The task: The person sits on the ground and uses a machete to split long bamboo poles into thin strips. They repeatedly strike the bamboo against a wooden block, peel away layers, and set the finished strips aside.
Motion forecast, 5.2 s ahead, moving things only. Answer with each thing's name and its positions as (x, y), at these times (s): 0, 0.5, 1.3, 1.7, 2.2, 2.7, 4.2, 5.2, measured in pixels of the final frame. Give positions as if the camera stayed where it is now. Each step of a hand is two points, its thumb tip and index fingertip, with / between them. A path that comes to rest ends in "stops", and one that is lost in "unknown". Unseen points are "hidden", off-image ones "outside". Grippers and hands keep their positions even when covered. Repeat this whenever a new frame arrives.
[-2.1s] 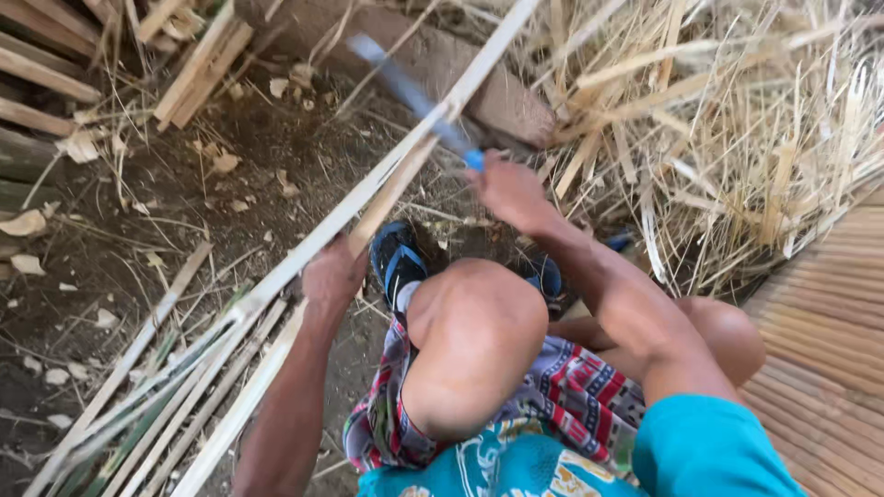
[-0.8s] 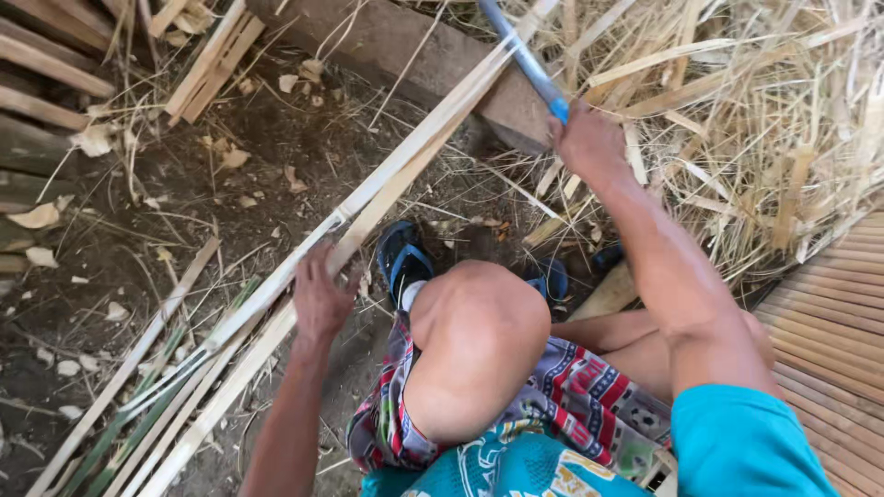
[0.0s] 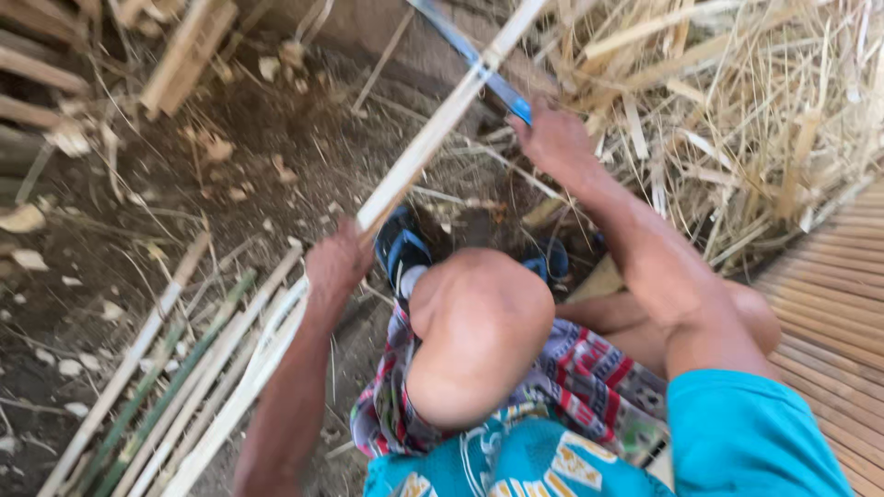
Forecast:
machete with blue handle: (483, 69) (410, 135) (423, 113) (453, 71) (558, 52) (533, 61) (451, 103) (511, 53)
long pale bamboo strip: (356, 235) (369, 225) (374, 215) (373, 218) (381, 238) (385, 228) (387, 230) (380, 226)
left hand: (370, 242)/(347, 229) (380, 239)/(359, 226) (418, 173)/(401, 157) (413, 203)/(383, 191) (363, 266)/(361, 201) (320, 244)/(303, 196) (406, 224)/(386, 211) (382, 259)/(344, 231)
right hand: (507, 116)/(529, 110) (466, 184)/(484, 161) (480, 159)/(497, 152) (507, 116)/(527, 111) (569, 104)/(592, 102) (547, 116)/(574, 114) (500, 159)/(522, 160) (544, 108)/(567, 98)

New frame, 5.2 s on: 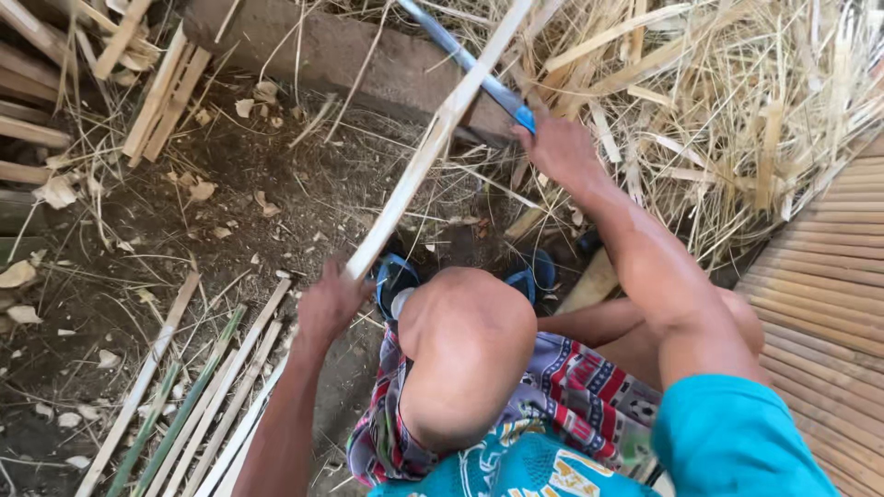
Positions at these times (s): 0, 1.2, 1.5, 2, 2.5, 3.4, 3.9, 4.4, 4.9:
machete with blue handle: (481, 76) (416, 144) (504, 85) (400, 177) (509, 59) (429, 131) (500, 74) (444, 135) (503, 69)
long pale bamboo strip: (367, 251) (381, 232) (378, 244) (375, 237) (359, 249) (375, 243) (375, 232) (372, 249) (375, 249)
left hand: (371, 284)/(333, 259) (415, 203)/(404, 193) (392, 245)/(376, 234) (385, 255)/(360, 238) (348, 299)/(322, 279) (381, 262)/(367, 259) (407, 222)/(391, 213) (378, 256)/(375, 248) (350, 285)/(335, 270)
right hand: (517, 126)/(539, 114) (486, 189)/(499, 172) (526, 121)/(552, 108) (496, 179)/(507, 177) (524, 123)/(534, 118) (485, 189)/(506, 183) (527, 120)/(547, 124) (516, 140)/(541, 133) (542, 111)/(564, 108)

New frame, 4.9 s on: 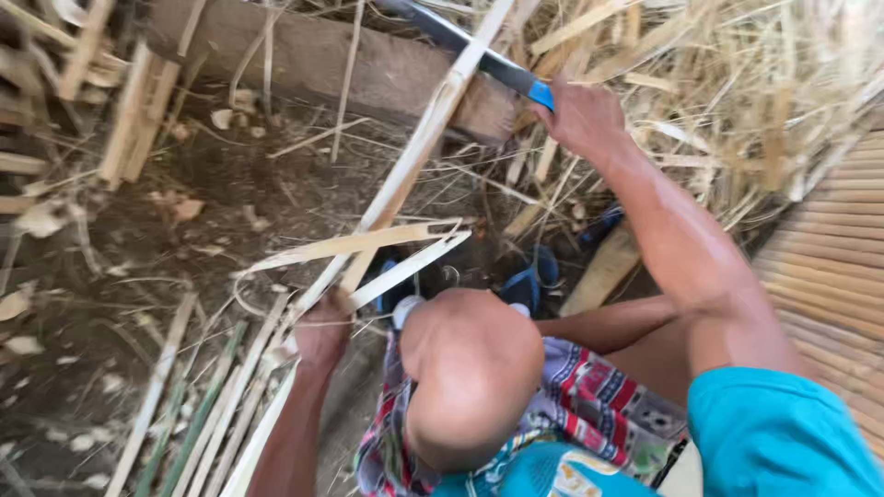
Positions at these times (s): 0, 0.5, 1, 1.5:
machete with blue handle: (488, 61) (430, 133) (507, 52) (483, 70)
long pale bamboo strip: (366, 251) (375, 223) (375, 232) (374, 241)
left hand: (342, 289)/(326, 276) (398, 192)/(390, 184) (383, 240)/(369, 224) (376, 253)/(364, 223)
right hand: (530, 104)/(553, 99) (534, 127)/(540, 114) (536, 96)/(559, 99) (520, 114)/(535, 105)

